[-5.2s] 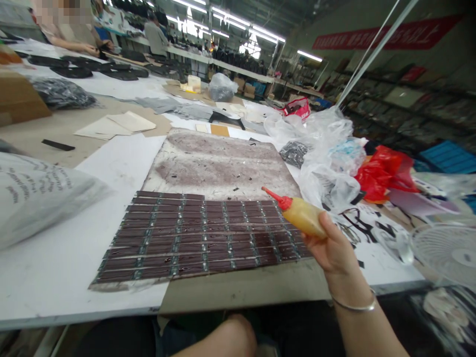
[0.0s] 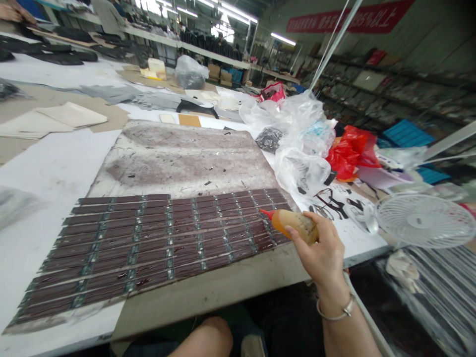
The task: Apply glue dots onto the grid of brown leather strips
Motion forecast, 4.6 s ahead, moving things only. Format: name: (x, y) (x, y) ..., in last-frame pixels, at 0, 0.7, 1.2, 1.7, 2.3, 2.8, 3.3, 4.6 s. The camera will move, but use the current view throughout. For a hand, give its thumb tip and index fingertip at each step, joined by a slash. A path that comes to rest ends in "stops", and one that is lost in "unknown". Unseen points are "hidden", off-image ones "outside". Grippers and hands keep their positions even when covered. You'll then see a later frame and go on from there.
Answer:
yellow glue squeeze bottle with red nozzle: (293, 225) (303, 223) (295, 225) (310, 223) (307, 222) (318, 222) (313, 222) (137, 217)
left hand: outside/(236, 351) outside outside/(237, 349) outside/(237, 343) stops
right hand: (291, 227)/(304, 213) (300, 224)/(315, 212) (294, 227)/(307, 213) (306, 223)/(323, 212) (305, 224)/(319, 212) (316, 221)/(333, 212) (309, 223)/(326, 212) (135, 223)/(156, 192)

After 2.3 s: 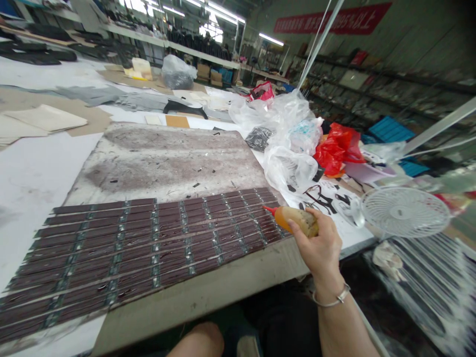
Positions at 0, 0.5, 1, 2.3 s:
yellow glue squeeze bottle with red nozzle: (295, 220) (306, 219) (300, 219) (116, 225)
right hand: (292, 221)/(306, 209) (303, 218)/(319, 208) (297, 220)/(312, 209) (112, 231)/(136, 197)

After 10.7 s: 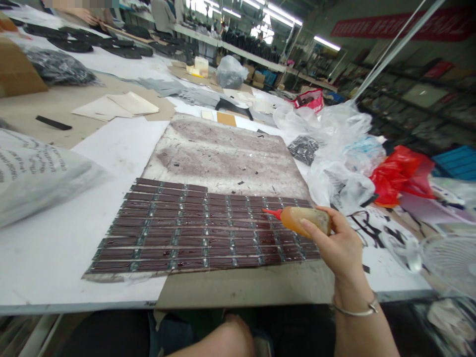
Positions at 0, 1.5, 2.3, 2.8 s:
yellow glue squeeze bottle with red nozzle: (304, 220) (325, 224) (335, 225) (340, 226)
left hand: outside outside/(239, 354) outside/(235, 354) outside
right hand: (304, 220)/(316, 209) (327, 223)/(339, 214) (335, 224)/(347, 216) (339, 224)/(353, 217)

